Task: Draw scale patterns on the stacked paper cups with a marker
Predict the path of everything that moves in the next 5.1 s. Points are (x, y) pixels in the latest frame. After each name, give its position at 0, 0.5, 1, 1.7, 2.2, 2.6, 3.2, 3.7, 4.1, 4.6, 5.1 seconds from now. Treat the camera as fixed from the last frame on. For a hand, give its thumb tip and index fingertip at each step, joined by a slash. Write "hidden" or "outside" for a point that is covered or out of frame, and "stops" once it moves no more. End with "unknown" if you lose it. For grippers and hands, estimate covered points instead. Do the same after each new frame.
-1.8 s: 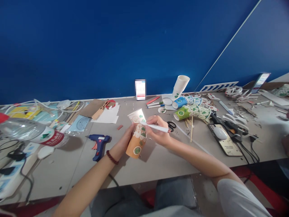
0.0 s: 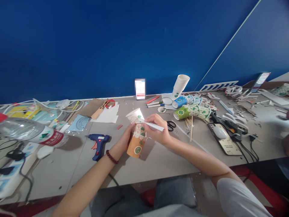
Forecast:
white marker with red tip: (153, 125) (153, 125) (154, 123) (156, 122) (156, 123) (158, 122) (158, 117) (158, 117) (156, 118) stops
right hand: (145, 124)/(146, 125) (145, 123)/(146, 123) (146, 122)/(148, 122) (148, 121)/(150, 121) (148, 122)/(150, 123) (149, 121)/(151, 122) (147, 118)/(150, 118) (149, 117)/(151, 117) (147, 120)/(148, 118) stops

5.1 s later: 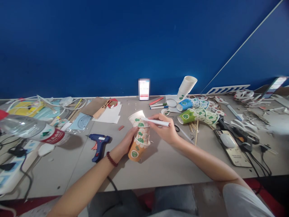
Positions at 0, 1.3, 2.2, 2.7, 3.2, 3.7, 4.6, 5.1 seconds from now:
right hand: (149, 123)/(149, 121) (151, 121)/(153, 121) (152, 123)/(154, 123) (153, 120)/(155, 120) (151, 121)/(152, 120) (150, 122)/(151, 120) (152, 121)/(153, 120) (153, 121)/(154, 122)

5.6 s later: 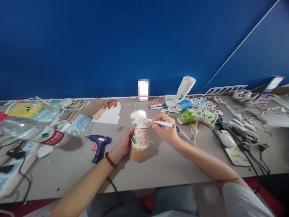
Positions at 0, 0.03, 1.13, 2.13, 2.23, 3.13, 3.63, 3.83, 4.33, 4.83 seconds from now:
stack of orange and white paper cups: (140, 136) (140, 136) (139, 136) (140, 136) (140, 136) (139, 136) (139, 136) (139, 136) (140, 136) (148, 137)

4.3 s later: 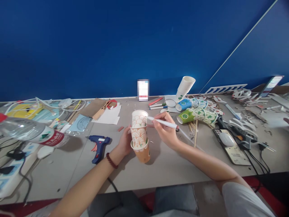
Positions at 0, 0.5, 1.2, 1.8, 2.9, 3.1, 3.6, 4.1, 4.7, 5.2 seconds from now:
stack of orange and white paper cups: (140, 136) (148, 137) (148, 138) (148, 138) (147, 137) (147, 137) (147, 137) (148, 136) (147, 138) (147, 139)
left hand: (132, 125)/(142, 128) (136, 126)/(145, 128) (138, 129)/(146, 127) (139, 130)/(147, 127) (139, 130)/(148, 127) (139, 130)/(147, 128) (138, 130)/(145, 128) (137, 128)/(143, 127) (140, 130)/(145, 128) (140, 130)/(145, 128)
right hand: (154, 121)/(157, 121) (153, 121)/(156, 121) (151, 121)/(153, 121) (151, 121)/(152, 121) (154, 119)/(156, 120) (154, 120)/(156, 120) (155, 123)/(157, 122) (155, 118)/(157, 119) (151, 123)/(153, 122) (150, 124)/(151, 124)

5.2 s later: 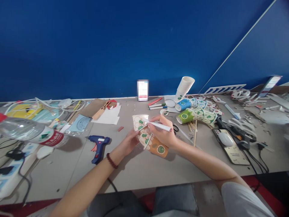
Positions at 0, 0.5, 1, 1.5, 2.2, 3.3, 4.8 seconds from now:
white marker with red tip: (159, 125) (159, 126) (159, 125) (161, 124) (162, 125) (163, 126) (159, 132)
right hand: (149, 124)/(151, 124) (150, 125)/(150, 124) (150, 124)/(151, 123) (151, 123)/(152, 122) (152, 123)/(153, 122) (153, 124)/(155, 123) (149, 131)/(149, 130)

